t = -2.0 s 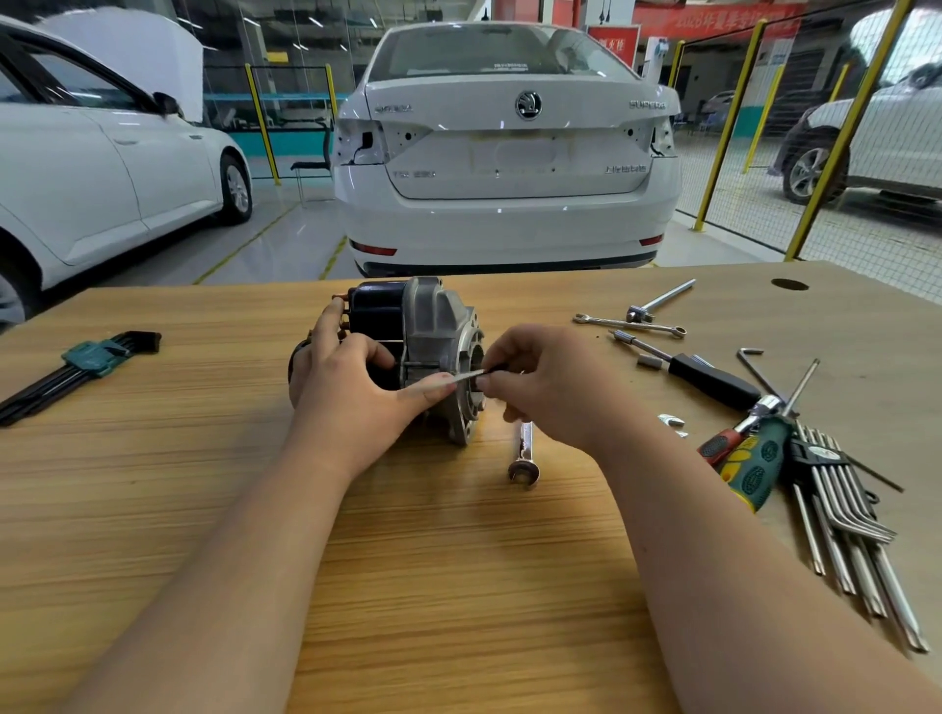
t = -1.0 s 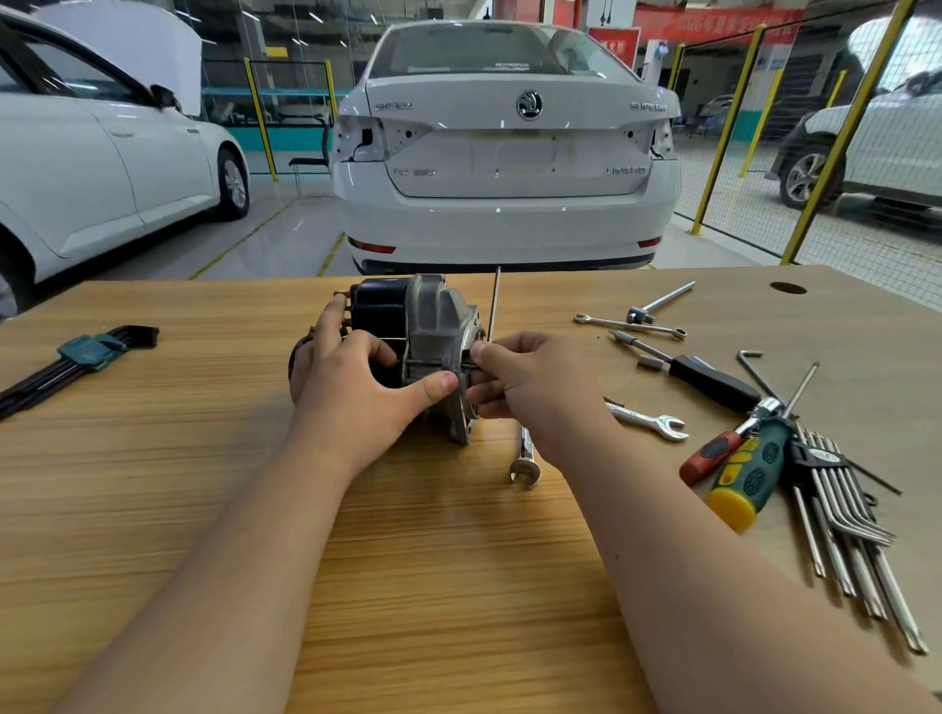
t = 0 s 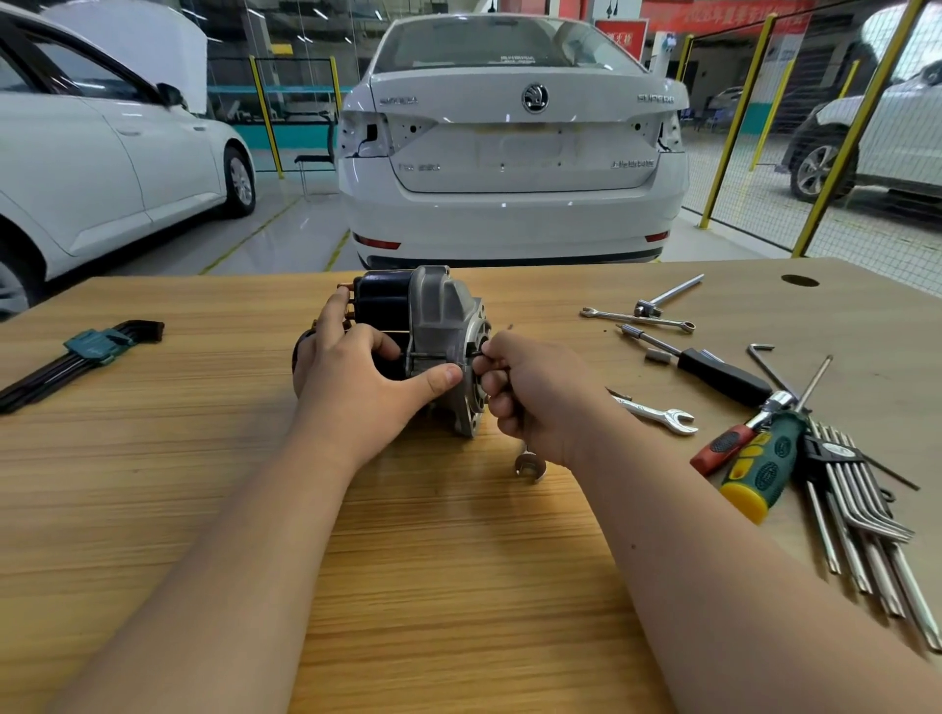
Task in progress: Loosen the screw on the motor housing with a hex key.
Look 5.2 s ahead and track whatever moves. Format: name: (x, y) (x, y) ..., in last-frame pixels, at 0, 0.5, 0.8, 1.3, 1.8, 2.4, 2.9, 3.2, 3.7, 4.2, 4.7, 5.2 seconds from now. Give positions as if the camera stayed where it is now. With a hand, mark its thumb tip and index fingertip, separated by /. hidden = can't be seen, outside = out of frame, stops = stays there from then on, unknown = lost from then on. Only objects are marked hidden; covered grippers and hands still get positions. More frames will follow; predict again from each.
long black hex key: (499, 343) (498, 350) (479, 352) (486, 340) (475, 297) (471, 373) (504, 324) (479, 352) (494, 328) stops

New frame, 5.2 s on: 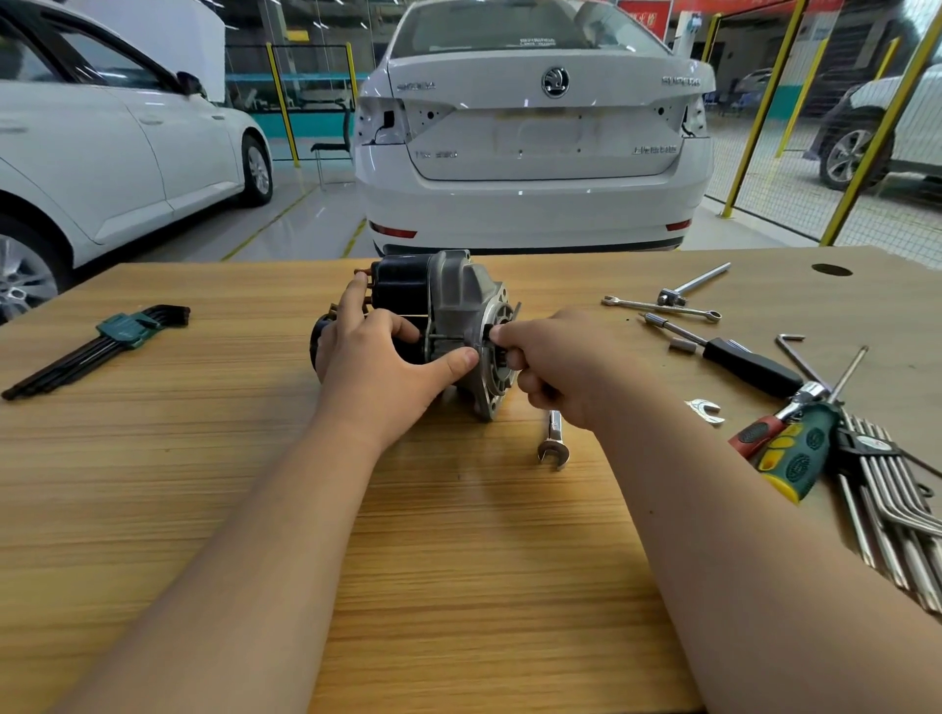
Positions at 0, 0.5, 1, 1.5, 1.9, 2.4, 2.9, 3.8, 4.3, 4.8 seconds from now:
long black hex key: (512, 319) (513, 316) (513, 316) (521, 299) (520, 296) (521, 291) (525, 297) (504, 326) (519, 311) (503, 262)
left hand: (471, 352)/(420, 338) (473, 353)/(420, 338) (472, 352)/(419, 338) (472, 352)/(421, 339) (472, 352)/(420, 339) (506, 353)/(405, 323) (511, 353)/(419, 330) (497, 349)/(414, 320) stops
right hand: (490, 334)/(502, 347) (489, 335)/(491, 342) (495, 331)/(496, 344) (497, 315)/(492, 327) (510, 315)/(500, 310) (508, 309)/(501, 304) (507, 316)/(497, 323) (500, 321)/(494, 333) (499, 317)/(491, 339) (495, 303)/(498, 253)

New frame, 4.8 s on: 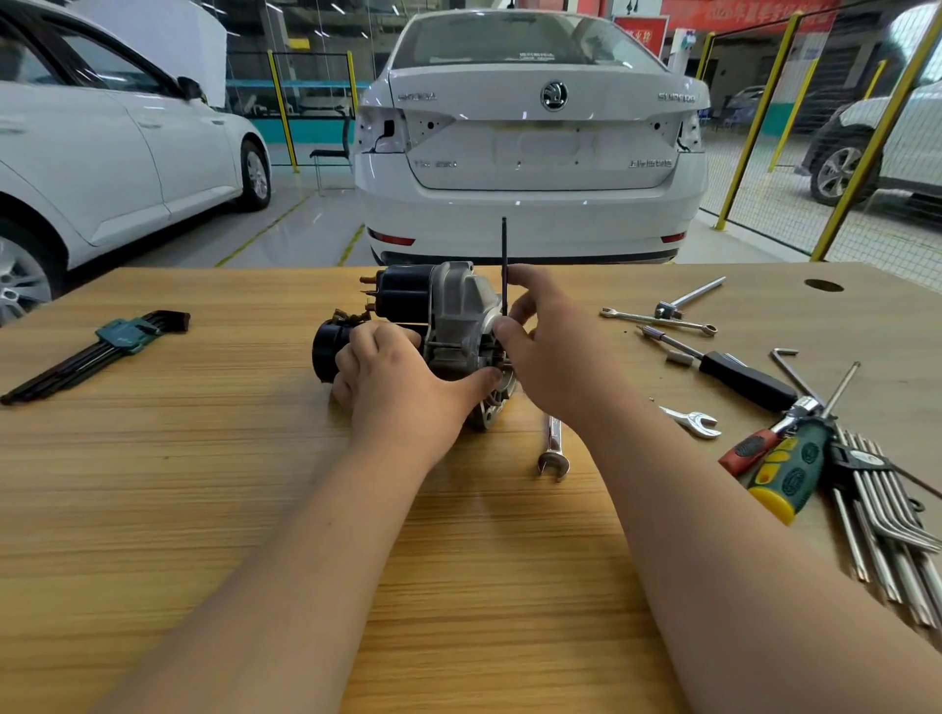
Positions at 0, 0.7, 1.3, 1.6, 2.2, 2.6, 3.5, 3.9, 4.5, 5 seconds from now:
long black hex key: (505, 275) (478, 394) (532, 297) (522, 309) (525, 304) (526, 310) (518, 322) (524, 314) (535, 317) (527, 309)
right hand: (497, 315)/(500, 265) (480, 388)/(478, 387) (507, 320)/(499, 335) (504, 319)/(501, 327) (504, 320)/(504, 327) (499, 325)/(498, 334) (505, 347)/(496, 368) (507, 345)/(495, 367) (502, 352)/(494, 372) (498, 337)/(491, 359)

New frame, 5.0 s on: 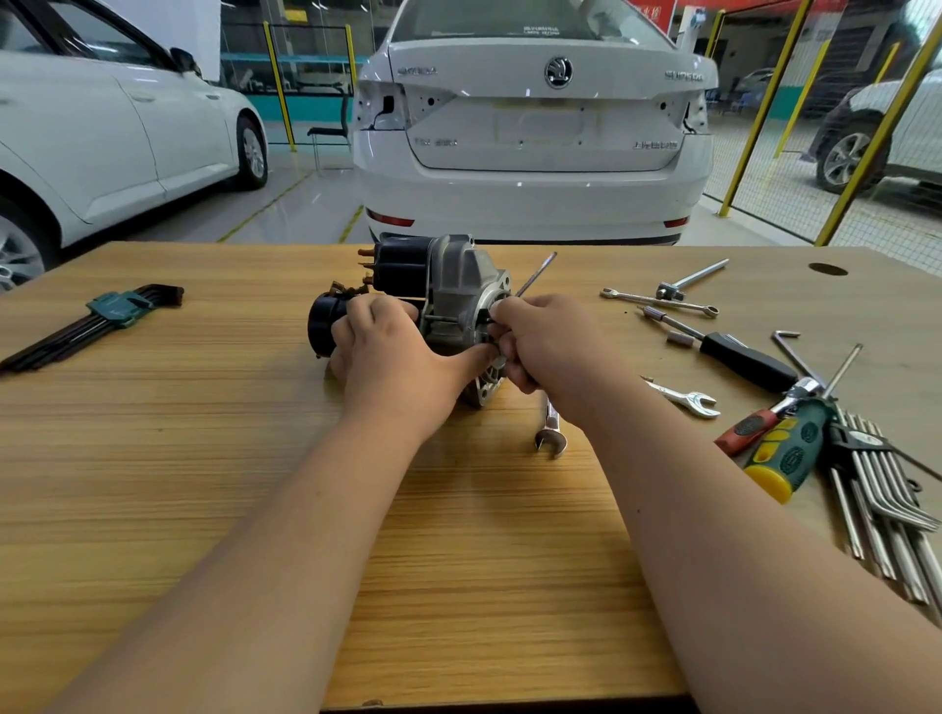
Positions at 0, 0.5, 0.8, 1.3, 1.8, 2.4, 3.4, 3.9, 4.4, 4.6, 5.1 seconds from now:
black and silver starter motor: (425, 311) (426, 311) (424, 311) (451, 306) (479, 303) (488, 296) (469, 307) (469, 309) (465, 318) (464, 317) (449, 312)
long black hex key: (527, 284) (503, 320) (514, 308) (532, 299) (563, 300) (568, 307) (578, 250) (583, 263) hidden hidden hidden
left hand: (498, 341)/(410, 305) (490, 342)/(408, 304) (494, 342)/(410, 304) (521, 345)/(447, 310) (495, 352)/(477, 313) (504, 359)/(472, 222) (485, 367)/(455, 237) (483, 372)/(455, 234) (471, 373)/(455, 235) (472, 371)/(456, 235) (550, 344)/(431, 225)
right hand: (497, 313)/(490, 335) (494, 313)/(488, 332) (493, 312)/(492, 335) (528, 307)/(521, 329) (563, 309)/(564, 317) (577, 305)/(570, 324) (584, 262)/(563, 282) (567, 336)/(545, 295) (536, 388)/(511, 321) (532, 385)/(507, 320) (509, 382)/(498, 301)

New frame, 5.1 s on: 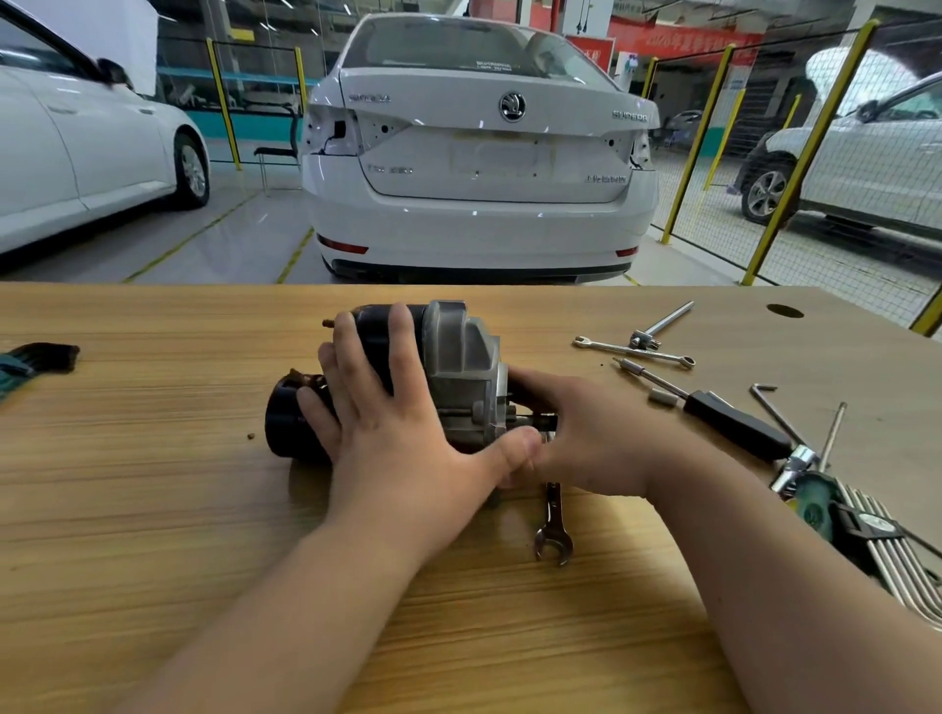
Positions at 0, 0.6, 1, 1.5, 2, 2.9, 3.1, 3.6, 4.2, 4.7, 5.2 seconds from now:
black and silver starter motor: (414, 392) (390, 381) (382, 375) (378, 367) (370, 361) (373, 360) (372, 363) (388, 380) (354, 401) (348, 407) (341, 405)
long black hex key: hidden (530, 386) (524, 398) (493, 406) (490, 397) (480, 386) (479, 388) (464, 394) (452, 413) (446, 412) (486, 410)
left hand: (539, 437)/(390, 292) (479, 430)/(385, 302) (462, 410)/(381, 317) (457, 392)/(374, 353) (458, 372)/(366, 352) (454, 382)/(365, 353) (455, 395)/(363, 345) (473, 329)/(400, 293) (434, 339)/(354, 228) (432, 335)/(364, 262) (423, 329)/(356, 271)
right hand: (486, 472)/(470, 368) (589, 392)/(547, 376) (540, 388)/(529, 416) (508, 398)/(490, 431) (492, 394)/(465, 417) (483, 382)/(480, 410) (487, 384)/(472, 411) (463, 381)/(479, 421) (446, 387)/(466, 440) (453, 406)/(496, 402) (532, 356)/(530, 351)

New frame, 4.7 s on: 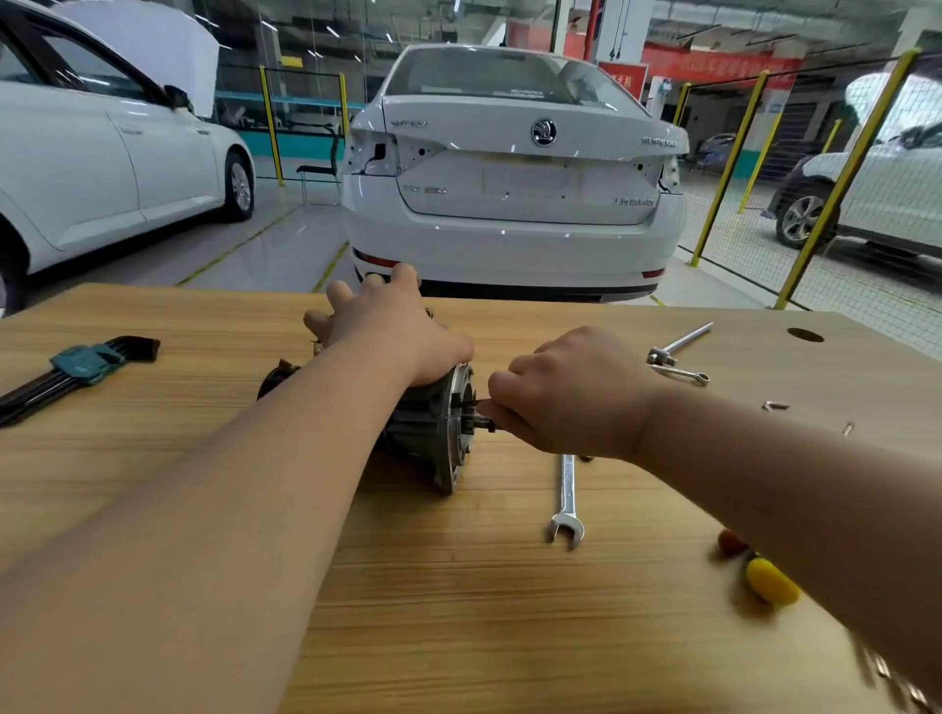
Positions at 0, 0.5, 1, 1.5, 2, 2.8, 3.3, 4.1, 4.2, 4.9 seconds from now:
long black hex key: (477, 406) (511, 408) (493, 398) (520, 407) (517, 405) (526, 406) (517, 413) (506, 410) (508, 410) (515, 403)
left hand: (465, 342)/(408, 276) (457, 336)/(401, 283) (453, 335)/(404, 286) (458, 336)/(404, 290) (461, 337)/(407, 297) (461, 335)/(407, 297) (461, 335)/(412, 300) stops
right hand: (483, 400)/(520, 400) (553, 362)/(551, 357) (537, 293)/(505, 336) (517, 393)/(501, 423) (521, 402)/(528, 431) (533, 383)/(546, 421) (528, 416)/(561, 414) (505, 408)/(546, 424) (512, 414)/(550, 422) (538, 391)/(537, 373)

